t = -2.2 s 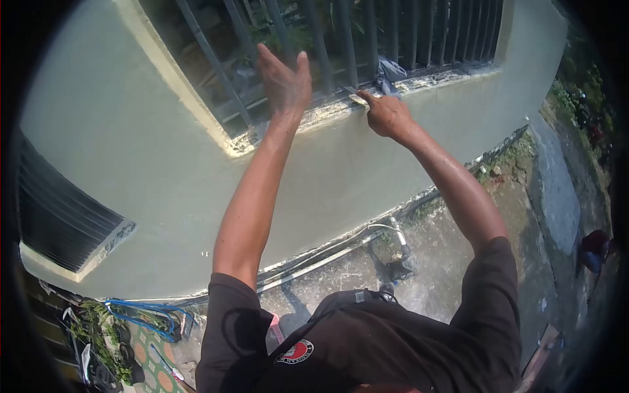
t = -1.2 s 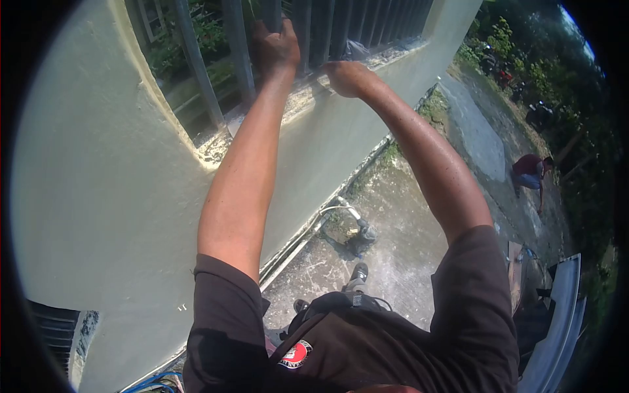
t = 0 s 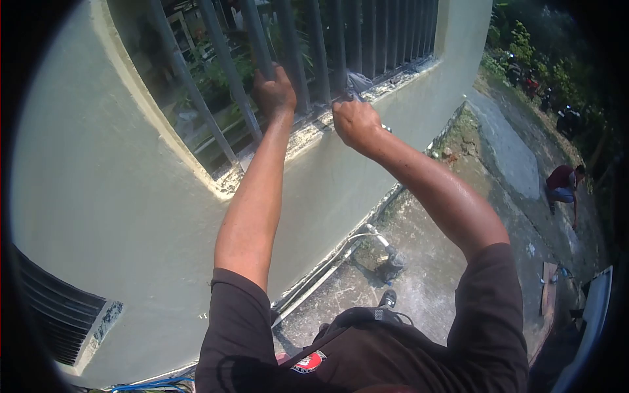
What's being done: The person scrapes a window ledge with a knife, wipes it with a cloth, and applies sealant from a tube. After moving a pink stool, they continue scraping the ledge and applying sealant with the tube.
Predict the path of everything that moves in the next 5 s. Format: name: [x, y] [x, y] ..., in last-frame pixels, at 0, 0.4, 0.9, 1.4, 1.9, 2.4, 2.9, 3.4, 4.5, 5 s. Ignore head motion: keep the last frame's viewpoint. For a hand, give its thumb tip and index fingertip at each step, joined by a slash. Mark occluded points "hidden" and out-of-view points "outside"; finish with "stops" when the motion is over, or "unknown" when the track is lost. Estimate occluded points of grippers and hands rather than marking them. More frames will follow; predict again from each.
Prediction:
knife with a silver handle: [332, 109] [339, 106] [336, 112] [331, 108] [331, 109] [341, 96] [337, 101] [330, 104] hidden [362, 130]
right hand: [341, 115]/[343, 117] [346, 111]/[350, 117] [344, 118]/[347, 123] [339, 112]/[343, 115] [340, 116]/[344, 120] [351, 102]/[354, 103] [346, 106]/[348, 105] [341, 104]/[345, 102] [342, 109]/[344, 114] [333, 113]/[338, 121]

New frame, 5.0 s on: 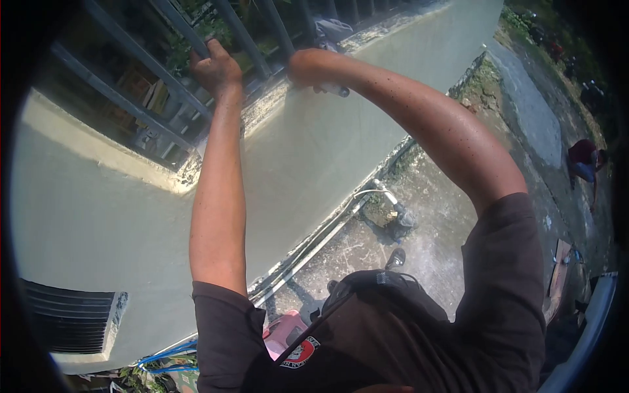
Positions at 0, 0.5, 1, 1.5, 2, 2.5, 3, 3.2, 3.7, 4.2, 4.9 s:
knife with a silver handle: [336, 89] [325, 95] [330, 64] [320, 78] [326, 90] [334, 72] [315, 43] [329, 17] [286, 94] [337, 75] [338, 50]
left hand: [211, 38]/[214, 45] [210, 36]/[212, 44] [210, 38]/[212, 46] [211, 38]/[214, 45] [210, 36]/[212, 42] [210, 39]/[211, 45] [205, 37]/[213, 50] [207, 37]/[212, 48] [283, 162]/[264, 144] [280, 175]/[276, 171] [355, 71]/[330, 48]
right hand: [294, 74]/[304, 81] [286, 85]/[294, 90] [289, 60]/[302, 68] [288, 78]/[294, 83] [276, 79]/[294, 86] [306, 73]/[305, 75] [328, 43]/[326, 46] [336, 26]/[338, 30] [298, 97]/[296, 89] [352, 87]/[339, 62] [360, 66]/[344, 50]

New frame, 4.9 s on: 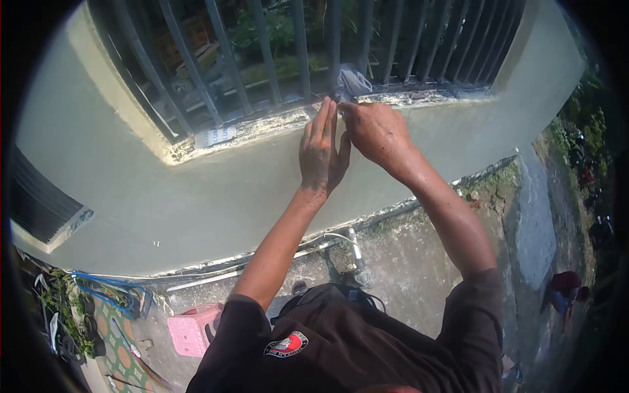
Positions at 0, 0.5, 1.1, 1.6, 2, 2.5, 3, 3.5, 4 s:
knife with a silver handle: [340, 108] [324, 105] [325, 102] hidden hidden hidden hidden [345, 113] hidden
left hand: [346, 133]/[332, 104] [323, 129]/[320, 101] [320, 122]/[321, 98] [330, 112]/[328, 90] [336, 113]/[335, 89] [331, 114]/[330, 87] [326, 128]/[320, 96] [345, 137]/[336, 101] [341, 120]/[335, 86]
right hand: [352, 130]/[346, 109] [335, 119]/[338, 113] [334, 117]/[337, 112] [342, 113]/[346, 111] [350, 107]/[354, 103] [342, 109]/[352, 104] [333, 113]/[342, 107] [352, 114]/[361, 109] [343, 115]/[346, 108]

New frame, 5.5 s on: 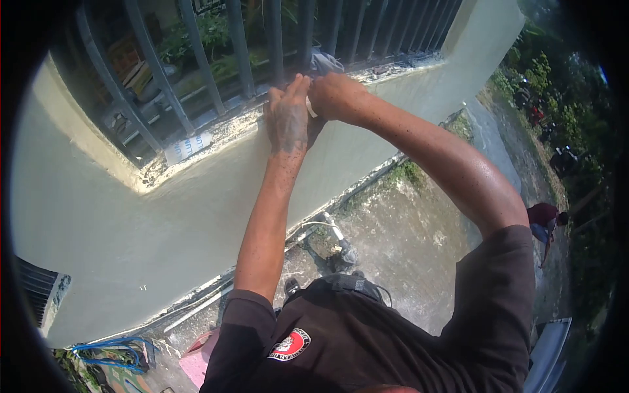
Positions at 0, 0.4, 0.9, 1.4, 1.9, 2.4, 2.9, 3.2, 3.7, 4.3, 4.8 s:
knife with a silver handle: hidden [339, 109] [322, 99] [317, 93] [313, 94] [314, 92] [315, 92] [308, 88] [313, 87] [310, 89] [304, 69]
left hand: [309, 104]/[306, 80] [346, 136]/[334, 106] [332, 129]/[302, 93] [316, 113]/[299, 80] [318, 124]/[297, 88] [322, 116]/[298, 78] [319, 118]/[297, 81] [305, 111]/[293, 81] [302, 102]/[295, 75] [298, 104]/[296, 80] [322, 144]/[304, 110]
right hand: [321, 104]/[320, 97] [344, 118]/[354, 111] [338, 116]/[334, 98] [330, 104]/[333, 97] [328, 112]/[331, 104] [328, 100]/[331, 92] [324, 101]/[327, 93] [321, 100]/[323, 93] [322, 96]/[324, 89] [323, 99]/[324, 92] [313, 75]/[317, 70]

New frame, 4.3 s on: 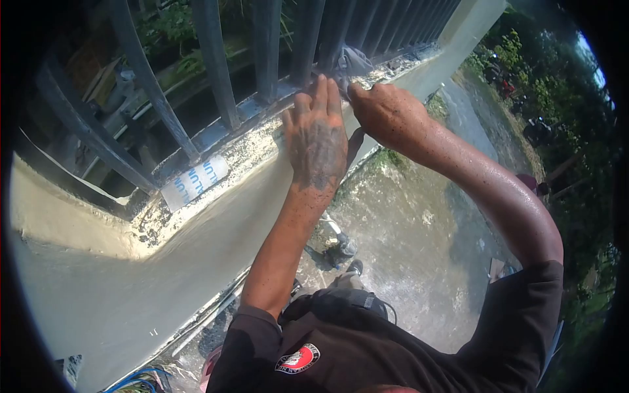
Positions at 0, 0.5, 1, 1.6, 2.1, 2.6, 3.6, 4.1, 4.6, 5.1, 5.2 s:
knife with a silver handle: [345, 91] [337, 67] [356, 96] [444, 112] [449, 106] [430, 104] [376, 82] [383, 92] [382, 88] [376, 80] [374, 78]
gray cloth rag: [352, 66] [352, 66] [352, 66] [365, 61] [316, 86] [261, 103] [278, 115] stops
left hand: [332, 111]/[330, 81] [368, 160]/[350, 122] [370, 176]/[363, 151] [379, 82]/[379, 63] [339, 99]/[346, 67] [306, 84]/[302, 82] [380, 113]/[372, 74] [386, 124]/[383, 87] [389, 123]/[386, 85] [379, 111]/[377, 74] [375, 108]/[371, 73]
right hand: [363, 106]/[362, 96] [349, 75]/[351, 68] [363, 100]/[363, 92] [450, 120]/[446, 116] [452, 113]/[446, 108] [432, 111]/[428, 106] [388, 92]/[389, 88] [398, 106]/[395, 101] [397, 101]/[394, 97] [388, 96]/[387, 92] [386, 94]/[385, 91]

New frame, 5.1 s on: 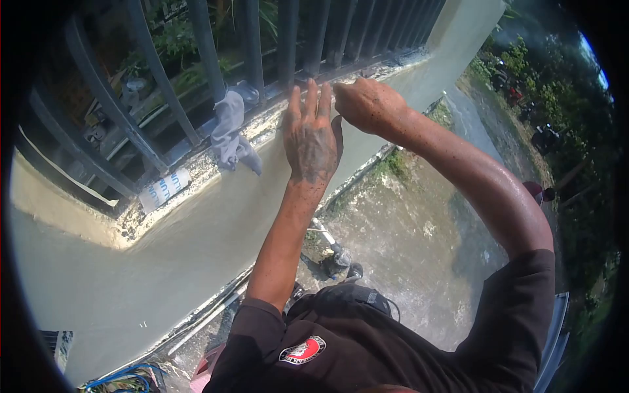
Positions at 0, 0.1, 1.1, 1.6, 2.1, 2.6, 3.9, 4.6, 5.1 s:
knife with a silver handle: [332, 89] [329, 88] [330, 85] [330, 65] [333, 83] [325, 82] [362, 110] [361, 126] [370, 102]
left hand: [333, 121]/[325, 84] [330, 118]/[321, 83] [320, 111]/[319, 82] [314, 142]/[302, 108] [327, 157]/[319, 129] [342, 173]/[337, 148] [334, 97]/[332, 76] [327, 112]/[319, 92] [336, 96]/[328, 80]
right hand: [344, 105]/[346, 101] [342, 103]/[344, 100] [342, 94]/[342, 95] [340, 69]/[345, 70] [336, 86]/[344, 92] [339, 96]/[341, 98] [336, 99]/[335, 105] [330, 111]/[334, 120] [344, 94]/[345, 103]

